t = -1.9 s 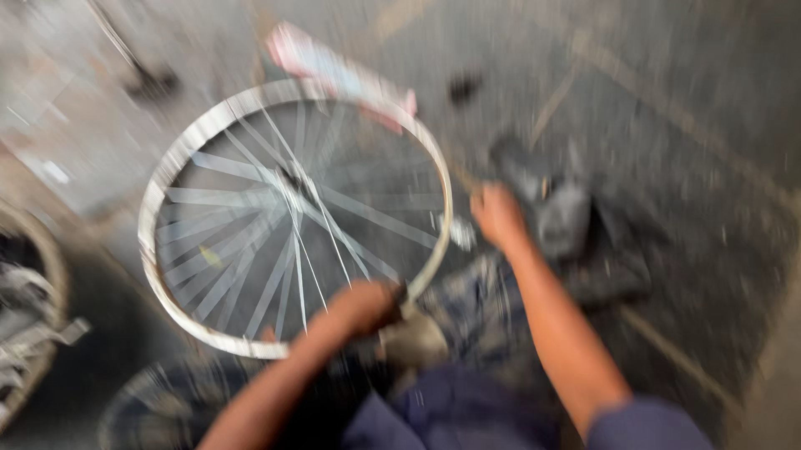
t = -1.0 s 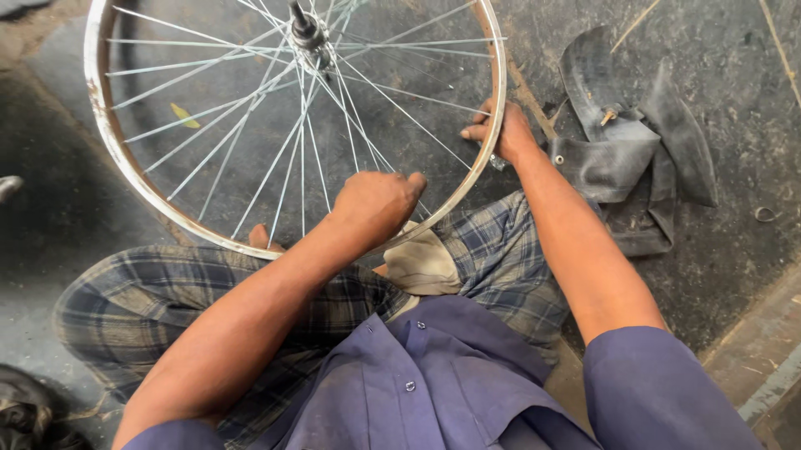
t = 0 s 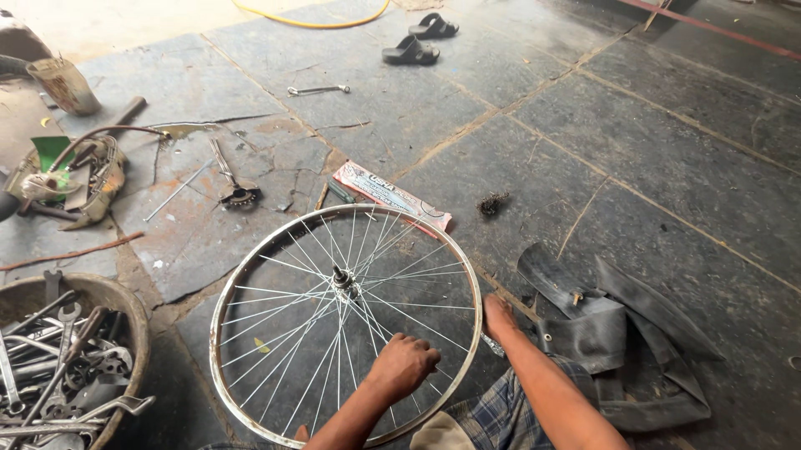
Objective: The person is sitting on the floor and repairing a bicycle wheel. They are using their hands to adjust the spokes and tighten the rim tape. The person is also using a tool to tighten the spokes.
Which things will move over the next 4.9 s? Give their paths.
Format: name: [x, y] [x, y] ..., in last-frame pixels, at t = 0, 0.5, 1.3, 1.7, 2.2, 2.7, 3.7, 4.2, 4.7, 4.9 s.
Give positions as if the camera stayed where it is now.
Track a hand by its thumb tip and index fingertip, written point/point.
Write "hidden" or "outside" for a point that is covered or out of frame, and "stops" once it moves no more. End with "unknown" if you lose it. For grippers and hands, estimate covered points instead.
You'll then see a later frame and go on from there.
spoked bicycle wheel: [347, 312] [345, 315] [348, 311] [344, 311] [332, 320] [341, 338] [343, 337] [348, 339] stops
right hand: [479, 309]/[476, 305] [491, 299]/[487, 298] [496, 297]/[495, 295] [476, 384]/[469, 381] [470, 382]/[468, 378] [464, 380]/[466, 373] [460, 375]/[459, 369] [455, 370]/[458, 365] stops

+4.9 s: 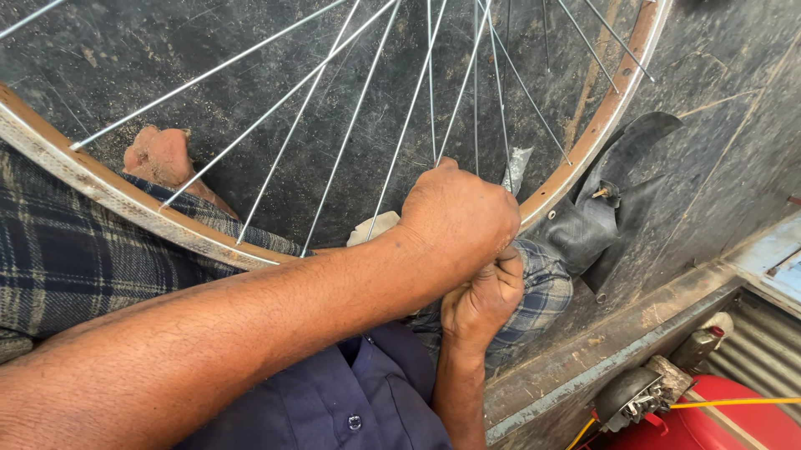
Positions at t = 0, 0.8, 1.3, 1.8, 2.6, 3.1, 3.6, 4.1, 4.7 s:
spoked bicycle wheel: [369, 63] [369, 53] [361, 3] outside [424, 5] [430, 11] [427, 21] [428, 32] [438, 38]
left hand: [486, 242]/[476, 238] [488, 240]/[480, 233] [483, 260]/[488, 246] [477, 274]/[462, 253] [466, 256]/[447, 239] [473, 265]/[459, 247] [475, 271]/[464, 250] [475, 268]/[461, 249] [446, 285]/[427, 267]
right hand: [487, 253]/[488, 249] [486, 254]/[491, 247] [482, 255]/[486, 251] [467, 270]/[466, 262] [464, 270]/[460, 262] [469, 275]/[465, 266] [470, 282]/[466, 268] [472, 286]/[467, 272] [498, 278]/[489, 266]

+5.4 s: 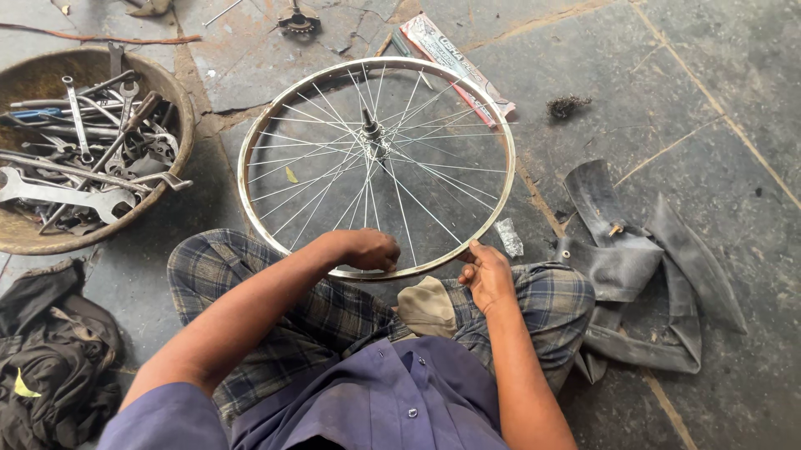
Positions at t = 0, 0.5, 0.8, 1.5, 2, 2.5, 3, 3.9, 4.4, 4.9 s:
spoked bicycle wheel: [376, 162] [374, 163] [374, 164] [360, 174] [372, 168] [371, 169] [363, 176] [367, 154] [361, 163] [365, 160]
left hand: [391, 270]/[389, 266] [390, 272]/[385, 267] [416, 202]/[409, 210] [403, 166]/[402, 175] [391, 156]/[399, 162] [386, 161]/[392, 176] [406, 174]/[412, 184] [415, 171]/[422, 191] [424, 194]/[417, 199] [414, 207]/[411, 205]
right hand: [476, 241]/[471, 249] [477, 241]/[471, 247] [471, 242]/[470, 248] [460, 240]/[460, 245] [460, 244]/[458, 250] [463, 248]/[462, 257] [463, 250]/[461, 255] [479, 233]/[475, 243] [474, 245]/[468, 251] [481, 235]/[493, 222]

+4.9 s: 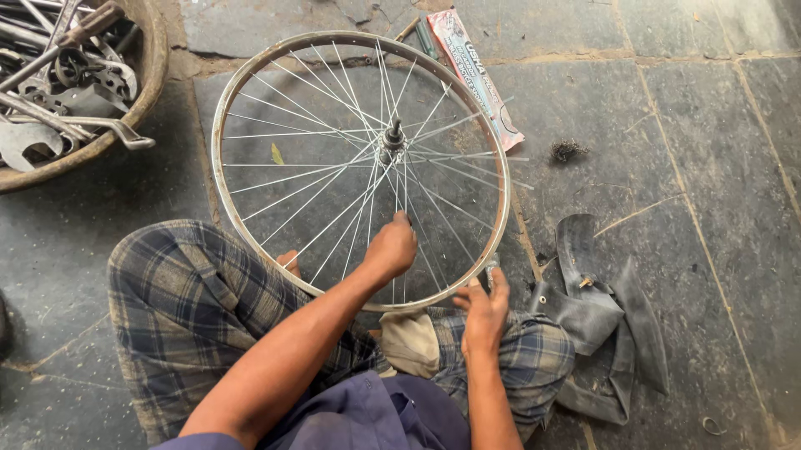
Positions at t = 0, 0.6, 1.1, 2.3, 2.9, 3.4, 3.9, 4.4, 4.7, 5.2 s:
small clear packet of spoke nipples: [493, 266] [493, 266] hidden [488, 274] [496, 275] [491, 266] [494, 268] [500, 263] [501, 251] hidden
left hand: [409, 231]/[403, 225] [407, 233]/[402, 225] [420, 229]/[406, 210] [413, 255]/[414, 260] [417, 255]/[415, 260] [419, 255]/[416, 260] [418, 253]/[416, 259] [420, 254]/[417, 259] [419, 254]/[416, 260] [418, 256]/[408, 260]
right hand: [473, 279]/[483, 266] [415, 175]/[420, 177] [474, 165]/[487, 153] [487, 268]/[494, 262] [490, 274]/[496, 261] [482, 268]/[509, 251] [498, 265]/[497, 262] [500, 257]/[506, 264] [503, 261]/[512, 258] [487, 256]/[491, 251]

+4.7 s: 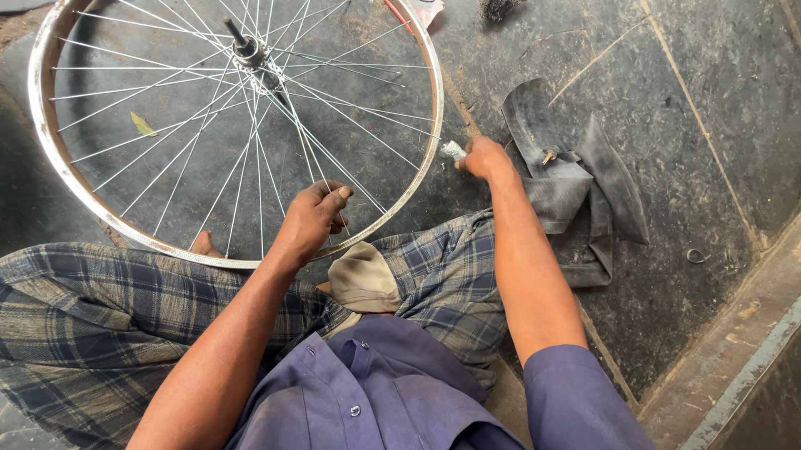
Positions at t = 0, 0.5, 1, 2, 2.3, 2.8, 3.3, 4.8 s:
spoked bicycle wheel: [240, 95] [247, 105] [245, 105] [250, 136] [245, 138] [242, 131] [247, 131] [256, 103]
left hand: [344, 190]/[348, 196] [346, 192]/[340, 199] [348, 194]/[333, 216] [358, 195]/[340, 206] [358, 194]/[340, 206] [359, 191]/[338, 210] [366, 196]/[343, 211] [349, 228]/[358, 226]
right hand: [457, 162]/[466, 156] [436, 163]/[440, 155] [438, 157]/[444, 153] [362, 236]/[368, 230] [361, 232]/[369, 226] [364, 231]/[370, 229] [366, 228]/[368, 225] [359, 239]/[360, 234]

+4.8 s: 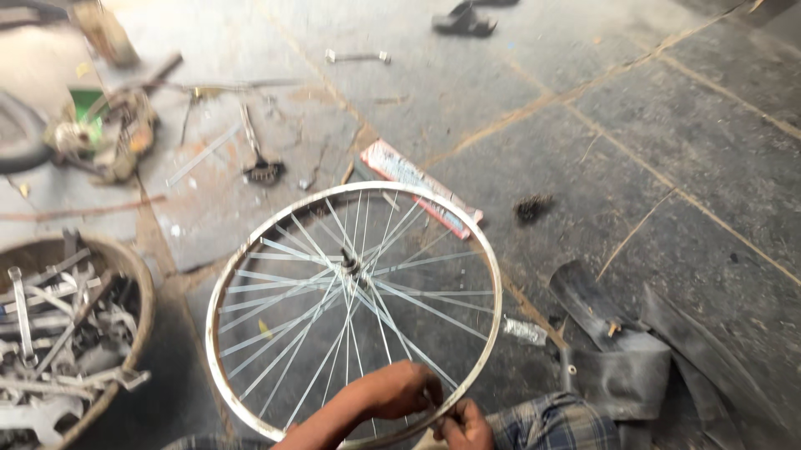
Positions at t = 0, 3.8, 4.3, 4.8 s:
spoked bicycle wheel: [354, 305] [360, 306] [363, 311] [363, 291]
right hand: [443, 417]/[443, 412] [430, 429]/[428, 428] [431, 422]/[428, 420] [460, 442]/[451, 434]

